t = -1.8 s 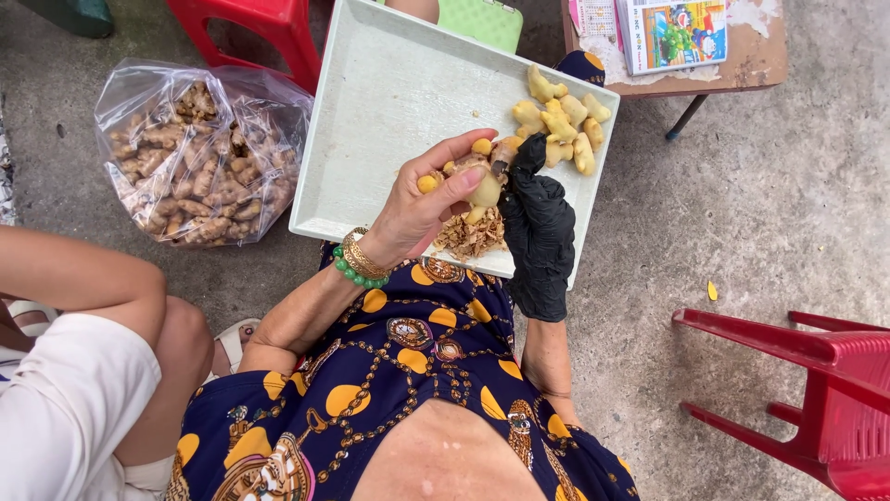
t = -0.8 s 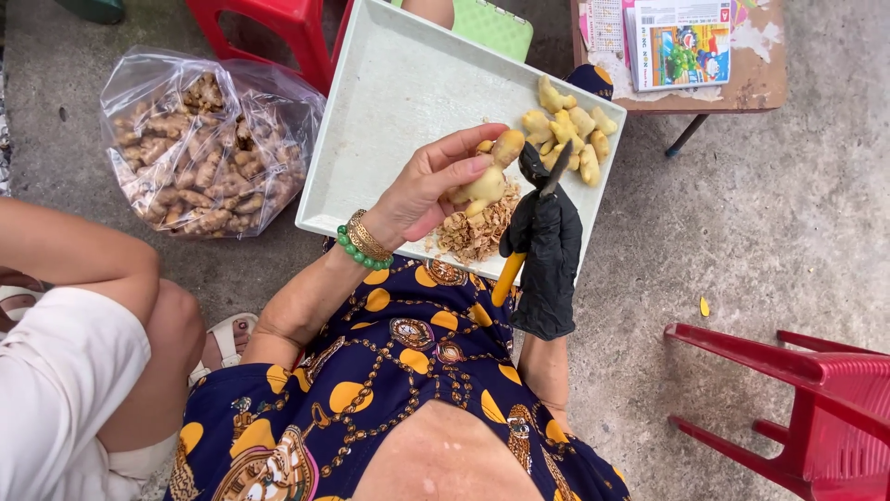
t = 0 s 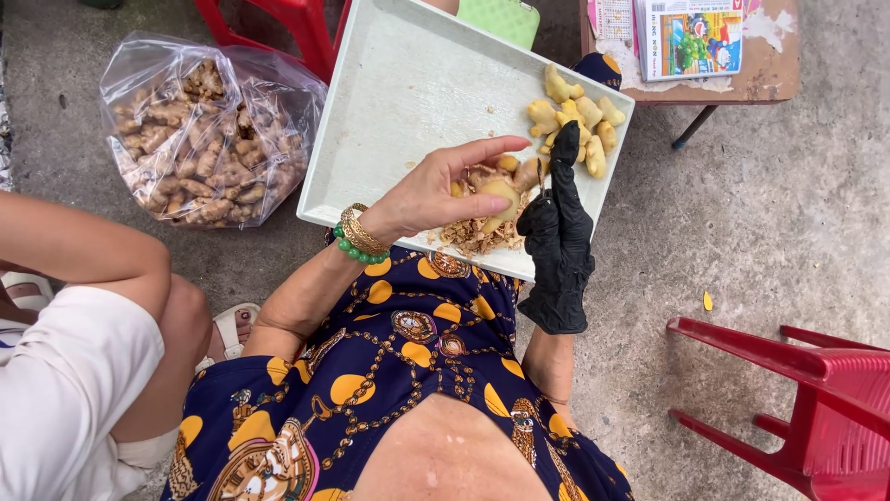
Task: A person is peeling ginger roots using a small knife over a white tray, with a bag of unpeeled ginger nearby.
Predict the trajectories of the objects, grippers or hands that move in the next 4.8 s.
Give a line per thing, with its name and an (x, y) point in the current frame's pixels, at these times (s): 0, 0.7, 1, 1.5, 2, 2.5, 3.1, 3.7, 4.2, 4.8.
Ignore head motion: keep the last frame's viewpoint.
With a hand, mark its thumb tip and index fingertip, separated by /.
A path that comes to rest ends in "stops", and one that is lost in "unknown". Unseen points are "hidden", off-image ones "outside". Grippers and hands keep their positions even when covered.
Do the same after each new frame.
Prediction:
partly peeled ginger root: (501, 191) (487, 142) (486, 137) (485, 141) (490, 145) (495, 159) (499, 157) (495, 151) (495, 142) (478, 125)
small knife with yellow handle: (542, 184) (536, 211) (508, 204) (489, 208) (490, 206) (503, 210) (497, 202) (498, 206) (510, 202) (523, 213)
left hand: (500, 190)/(517, 128) (481, 163)/(491, 92) (468, 138)/(485, 96) (470, 130)/(489, 116) (476, 141)/(494, 129) (483, 148)/(505, 140) (485, 148)/(505, 138) (484, 148)/(502, 126) (481, 147)/(500, 116) (447, 114)/(483, 95)
right hand: (542, 191)/(563, 144) (541, 207)/(535, 162) (509, 221)/(523, 166) (494, 221)/(493, 187) (487, 206)/(500, 177) (495, 207)/(494, 178) (503, 220)/(497, 190) (513, 225)/(515, 184) (514, 209)/(511, 173) (525, 228)/(527, 186)

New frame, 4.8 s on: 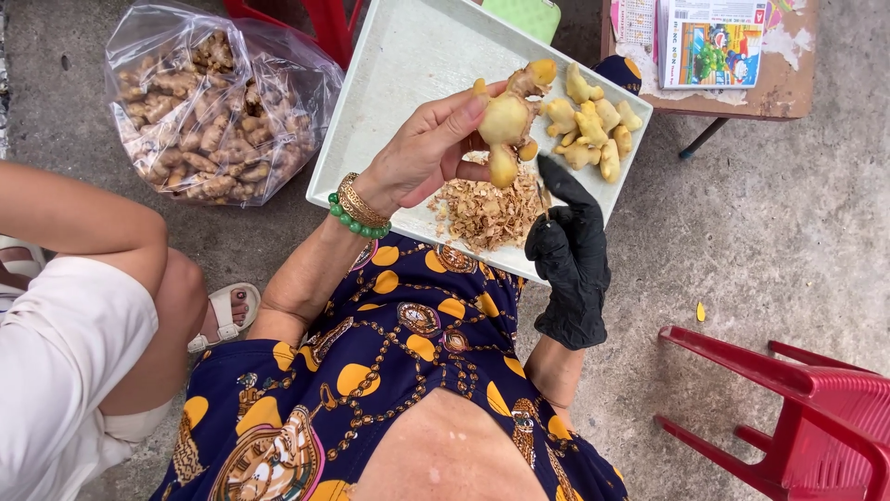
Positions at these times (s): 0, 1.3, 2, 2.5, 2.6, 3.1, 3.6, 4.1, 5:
partly peeled ginger root: (508, 120) (517, 126) (517, 136) (517, 140) (521, 143) (519, 139) (525, 140) (528, 145) (528, 137)
small knife with yellow handle: (545, 213) (524, 205) (526, 210) (525, 207) (527, 206) (522, 212) (524, 212) (525, 207) (526, 199)
left hand: (478, 105)/(514, 89) (488, 119)/(518, 91) (494, 125)/(529, 104) (495, 130)/(527, 109) (499, 128)/(531, 112) (500, 123)/(529, 107) (508, 137)/(530, 110) (508, 142)/(529, 113) (510, 146)/(524, 112)
right hand: (547, 228)/(550, 185) (523, 223)/(537, 187) (523, 221)/(559, 165) (521, 221)/(544, 177) (523, 220)/(544, 179) (512, 225)/(532, 186) (506, 224)/(530, 182) (499, 224)/(528, 177) (513, 228)/(528, 195)

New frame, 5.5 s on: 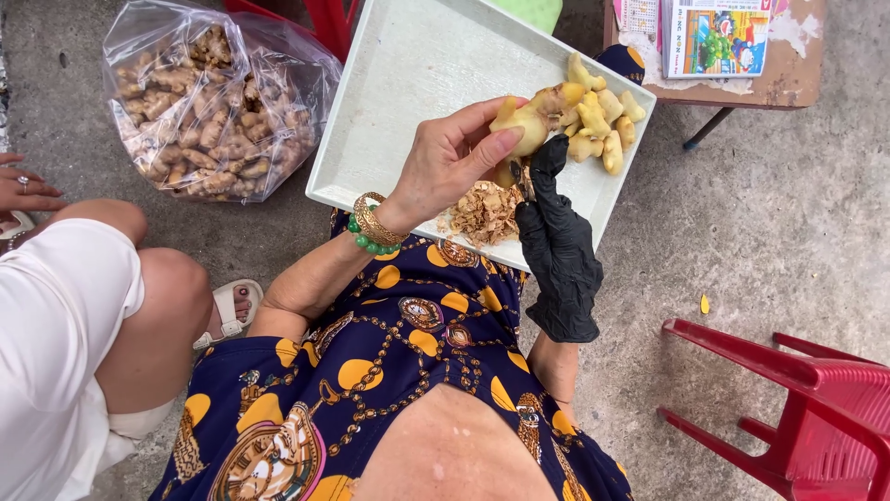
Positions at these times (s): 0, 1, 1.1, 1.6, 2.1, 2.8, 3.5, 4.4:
partly peeled ginger root: (528, 127) (520, 119) (522, 121) (524, 111) (521, 117) (519, 107) (513, 107) (518, 117)
left hand: (511, 136)/(522, 102) (503, 119)/(523, 100) (503, 122)/(525, 97) (510, 132)/(513, 91) (515, 130)/(522, 99) (507, 122)/(510, 87) (494, 107)/(513, 78) (496, 113)/(523, 93)
right hand: (505, 222)/(518, 188) (520, 209)/(535, 160) (519, 211)/(534, 163) (516, 189)/(534, 143) (517, 195)/(533, 146) (519, 178)/(536, 132) (535, 207)/(558, 159) (535, 212)/(540, 183)

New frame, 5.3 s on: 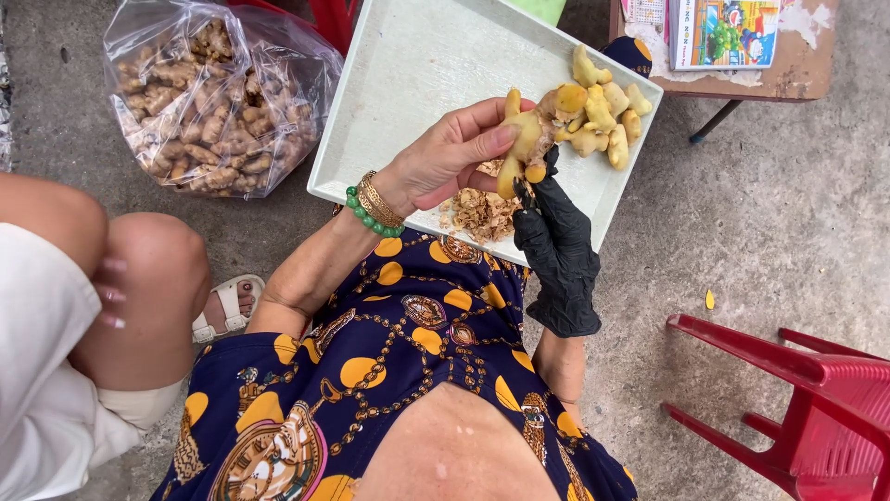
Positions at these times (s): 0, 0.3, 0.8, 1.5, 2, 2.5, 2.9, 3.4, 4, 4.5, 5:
partly peeled ginger root: (530, 135) (532, 138) (537, 149) (526, 124) (530, 147) (535, 149) (537, 152) (534, 130) (538, 137) (537, 126) (528, 126)
small knife with yellow handle: (526, 199) (530, 198) (537, 204) (530, 196) (527, 196) (527, 200) (527, 194) (534, 184) (535, 186) (544, 173) (536, 179)
left hand: (510, 137)/(536, 109) (516, 138)/(539, 118) (525, 150)/(547, 124) (514, 133)/(530, 96) (522, 148)/(541, 124) (524, 148)/(547, 128) (525, 149)/(546, 132) (519, 125)/(538, 107) (517, 132)/(542, 122) (519, 124)/(537, 106) (512, 129)/(527, 109)
right hand: (524, 213)/(539, 165) (528, 211)/(538, 174) (519, 212)/(527, 181) (537, 212)/(542, 159) (523, 212)/(525, 187) (520, 227)/(529, 196) (523, 210)/(531, 188) (537, 201)/(540, 173) (546, 199)/(540, 178) (556, 190)/(553, 163) (543, 192)/(530, 180)

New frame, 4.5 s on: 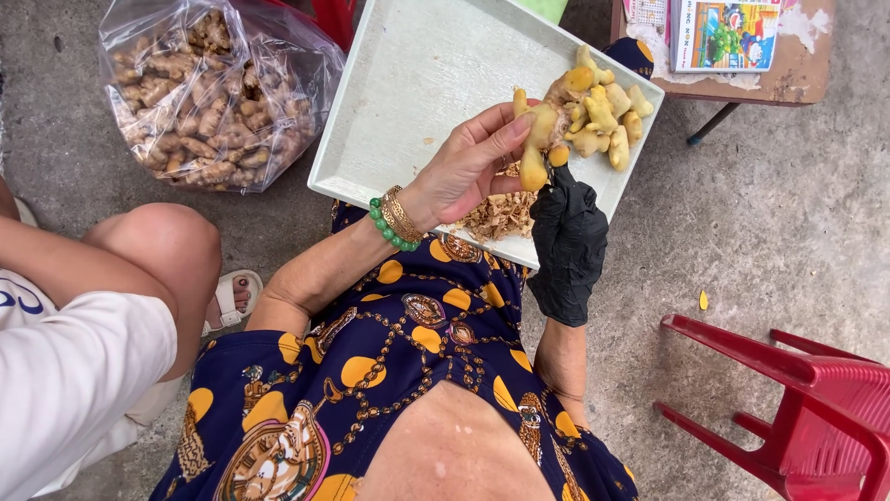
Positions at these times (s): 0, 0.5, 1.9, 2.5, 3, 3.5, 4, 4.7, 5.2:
partly peeled ginger root: (544, 125) (536, 126) (541, 125) (531, 115) (542, 121) (531, 97) (543, 126) (527, 92) (534, 120)
small knife with yellow handle: (549, 173) (542, 178) (539, 182) (539, 186) (586, 191) (575, 205) (567, 198) (568, 208) (559, 182)
left hand: (527, 123)/(544, 106) (520, 128)/(535, 108) (529, 131)/(540, 105) (516, 118)/(533, 98) (535, 141)/(533, 82) (511, 103)/(524, 69) (533, 142)/(541, 96) (502, 99)/(520, 60) (512, 123)/(539, 78)
right hand: (561, 190)/(559, 163) (549, 192)/(535, 180) (546, 195)/(542, 168) (553, 205)/(552, 169) (511, 167)/(560, 145) (564, 160)/(565, 154) (533, 168)/(555, 154) (540, 170)/(554, 133) (564, 194)/(565, 152)

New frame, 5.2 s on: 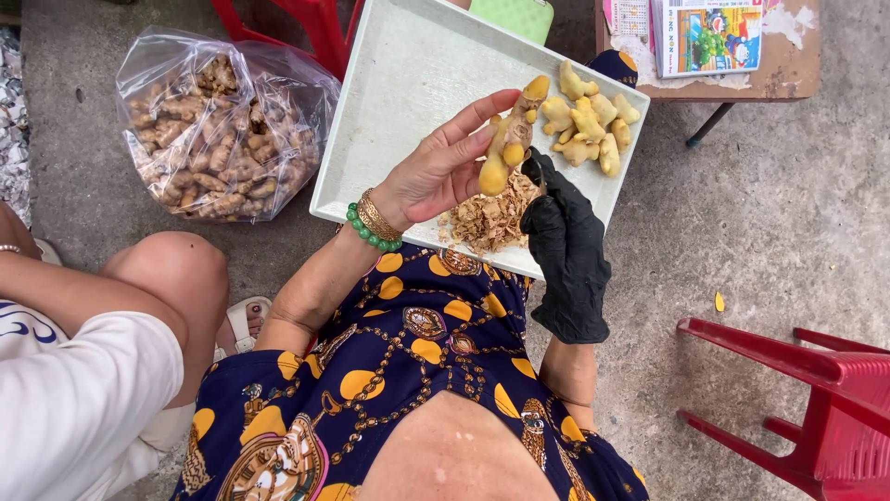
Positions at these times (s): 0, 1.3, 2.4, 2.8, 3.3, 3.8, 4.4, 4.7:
partly peeled ginger root: (512, 135) (509, 147) (513, 141) (513, 141) (497, 119) (516, 167) (507, 133) (493, 128)
small knife with yellow handle: (540, 192) (522, 198) hidden hidden (566, 226) (588, 196) (530, 227) (548, 214)
left hand: (489, 140)/(514, 96) (498, 150)/(514, 97) (504, 144)/(513, 105) (505, 143)/(515, 105) (489, 136)/(490, 80) (512, 166)/(514, 132) (499, 134)/(509, 104) (506, 150)/(502, 104)
right hand: (545, 203)/(543, 163) (537, 217)/(542, 191) (535, 206)/(557, 174) (536, 190)/(574, 169) (541, 200)/(550, 165) (568, 152)/(568, 145) (533, 161)/(526, 162) (543, 178)/(536, 181)

